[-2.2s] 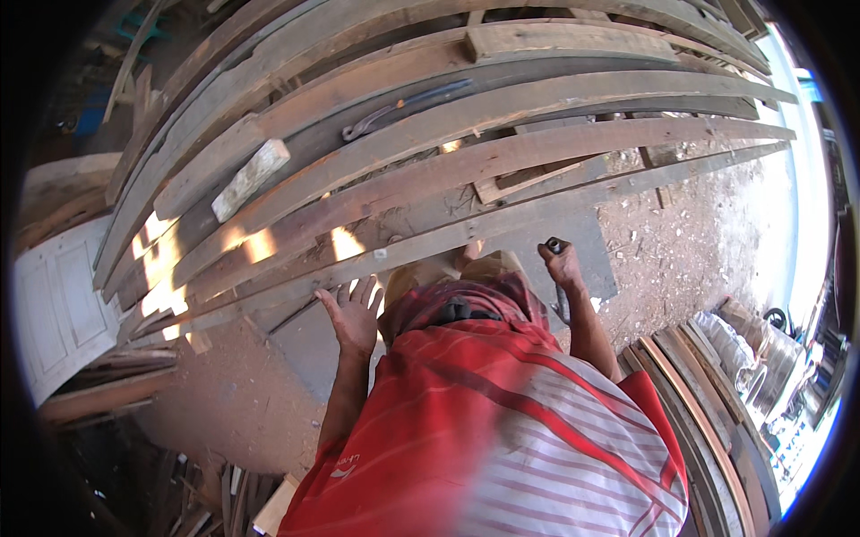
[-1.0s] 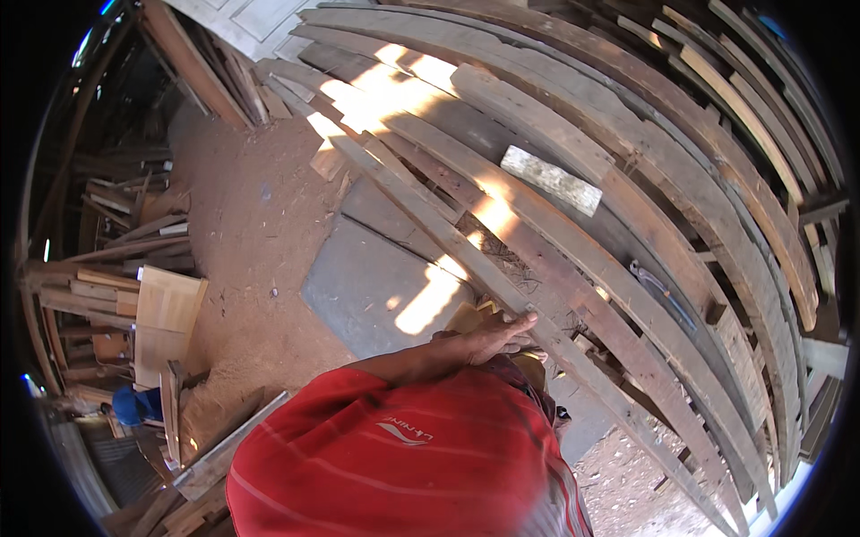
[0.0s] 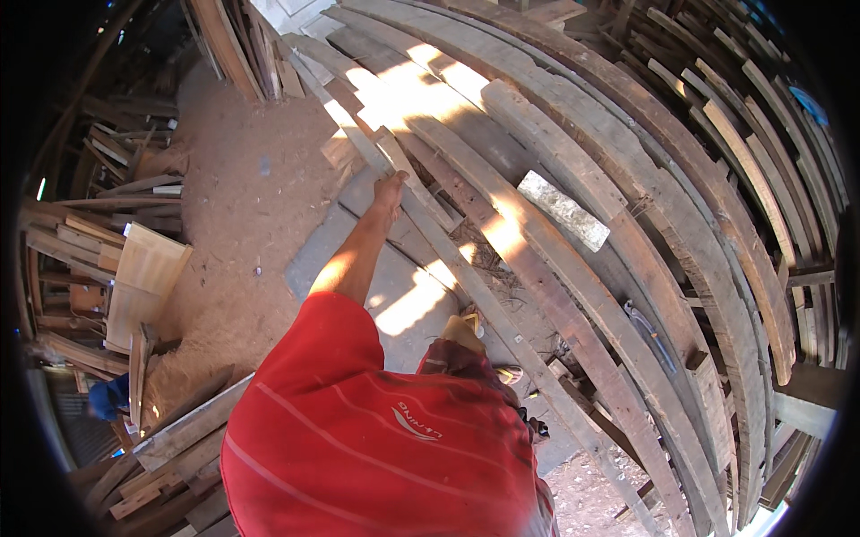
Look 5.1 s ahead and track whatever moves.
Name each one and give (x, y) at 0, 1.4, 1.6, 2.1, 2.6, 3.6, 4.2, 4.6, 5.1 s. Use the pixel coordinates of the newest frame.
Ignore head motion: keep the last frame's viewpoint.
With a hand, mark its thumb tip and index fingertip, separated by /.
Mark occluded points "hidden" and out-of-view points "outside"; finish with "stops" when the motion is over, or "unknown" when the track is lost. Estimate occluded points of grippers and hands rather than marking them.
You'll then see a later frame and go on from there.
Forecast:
long wooden plank: (494, 315) (521, 392) (523, 399) (540, 403) (533, 403) (521, 406) (529, 412) (537, 398) (497, 338)
claw hammer with dark handle: (536, 430) (540, 476) (538, 480) (559, 478) (558, 476) (548, 478) (554, 482) (559, 469) (551, 463)
left hand: (407, 174)/(400, 180) (438, 251)/(448, 255) (432, 240)/(439, 243) (441, 239)/(446, 243) (432, 245)/(444, 247) (417, 257)/(435, 258) (419, 246)/(430, 247) (406, 224)/(425, 225) (423, 235)/(429, 238)
right hand: (536, 418)/(530, 428) (578, 479)/(567, 476) (581, 489)/(575, 481) (603, 482)/(590, 480) (597, 484)/(587, 480) (590, 484)/(578, 480) (591, 482)/(575, 482) (596, 466)/(578, 469) (600, 473)/(587, 461)

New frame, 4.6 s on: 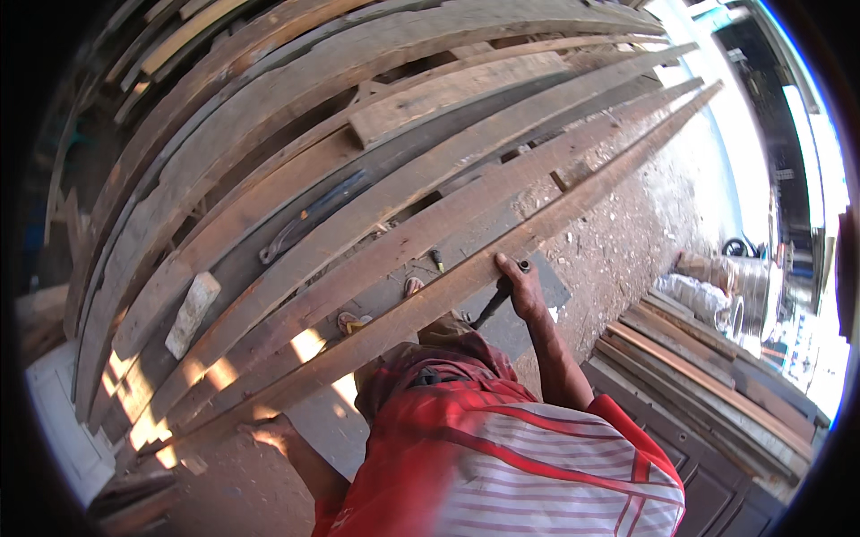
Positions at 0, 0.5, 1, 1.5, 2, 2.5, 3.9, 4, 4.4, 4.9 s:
long wooden plank: (400, 322) (339, 349) (323, 333) (332, 332) (320, 342) stops
claw hammer with dark handle: (493, 303) (492, 301) (462, 370) (334, 491) (307, 495) (362, 494) (228, 512) (226, 506) (217, 487) (183, 511)
small whitish wood block: (192, 314) (192, 314) (192, 314) (192, 314) (192, 314) (197, 286) (321, 511) (308, 512) (236, 497) (196, 486)
left hand: (235, 425)/(239, 400) (241, 414)/(251, 396) (245, 400)/(253, 383) (250, 402)/(260, 380) (215, 373)/(200, 371) (199, 309)/(172, 296) (322, 509)/(332, 502) (309, 510)/(318, 502) (245, 500)/(251, 493) (208, 492)/(209, 488)
right hand: (501, 257)/(503, 274) (516, 245)/(501, 253) (429, 356)/(436, 340) outside/(353, 495) (366, 534)/(322, 493) outside/(402, 487) (206, 520)/(203, 498) (201, 510)/(201, 492) (186, 482)/(190, 469) (157, 518)/(164, 505)

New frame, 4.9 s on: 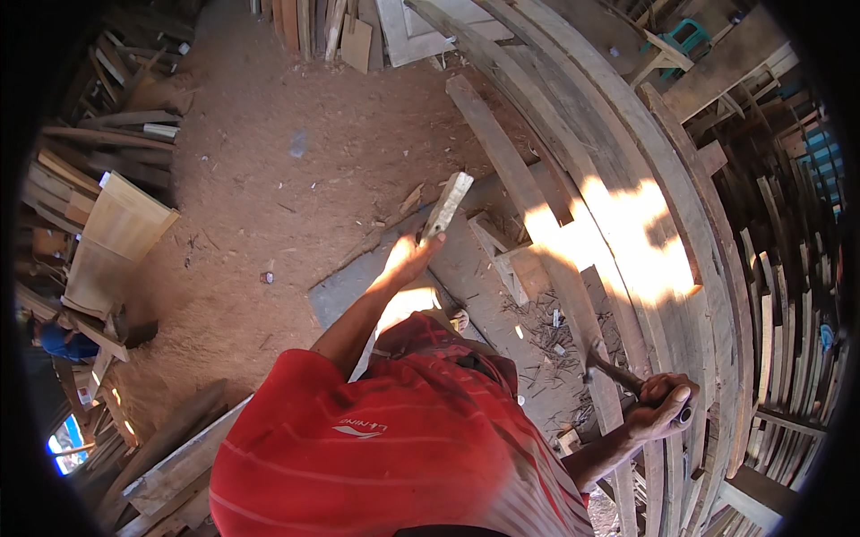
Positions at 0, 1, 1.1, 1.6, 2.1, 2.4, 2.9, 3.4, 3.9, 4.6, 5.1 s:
claw hammer with dark handle: (629, 381) (426, 46) (427, 57) (365, 46) (442, 7) (411, 24) (418, 31) (458, 76) (480, 76) (501, 85) (541, 322)
small whitish wood block: (445, 209) (475, 128) (476, 131) (470, 139) (461, 142) (487, 121) (483, 117) (452, 135) (449, 125) (461, 135) (491, 235)
left hand: (442, 238)/(425, 222) (460, 155)/(455, 131) (462, 158)/(456, 132) (465, 159)/(458, 134) (455, 160)/(446, 137) (453, 156)/(449, 132) (452, 152)/(447, 124) (446, 154)/(433, 134) (463, 93)/(464, 127) (449, 113)/(452, 142) (509, 216)/(493, 241)
right hand: (688, 388)/(668, 383) (375, 15)/(390, 18) (367, 32)/(386, 35) (349, 45)/(365, 46) (406, 2)/(416, 8) (393, 14)/(400, 14) (392, 31)/(402, 24) (408, 103)/(418, 89) (435, 104)/(447, 89) (440, 44)/(458, 60) (525, 294)/(530, 301)

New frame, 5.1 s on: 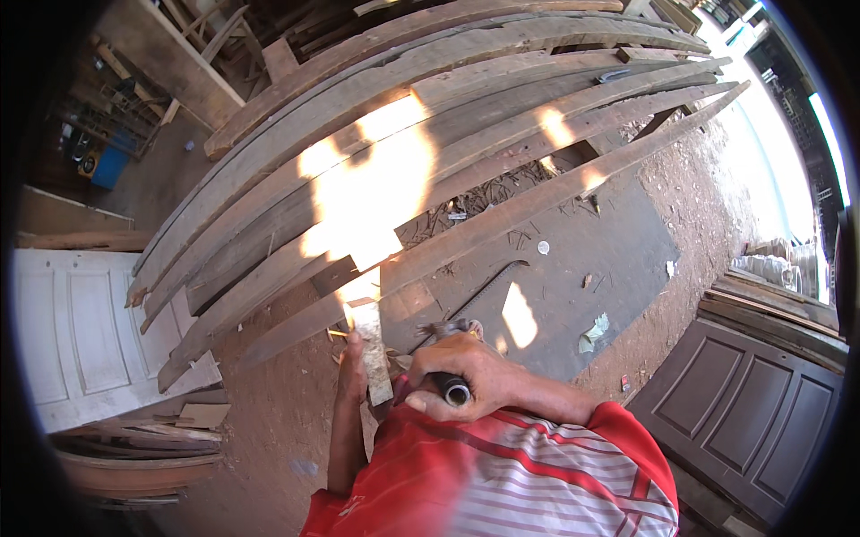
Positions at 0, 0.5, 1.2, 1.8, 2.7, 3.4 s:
claw hammer with dark handle: (445, 373) (633, 362) (596, 320) (614, 278) (670, 248) (674, 225)
small whitish wood block: (371, 346) (490, 292) (498, 278) (523, 131) (493, 100) (493, 100)
left hand: (350, 332)/(377, 338) (488, 259)/(502, 294) (518, 279)/(506, 268) (515, 155)/(508, 120) (517, 136)/(498, 112) (517, 135)/(496, 117)
right hand: (417, 398)/(425, 387) (617, 347)/(618, 355) (603, 303)/(604, 313) (608, 269)/(608, 272) (665, 243)/(664, 250) (669, 219)/(666, 226)

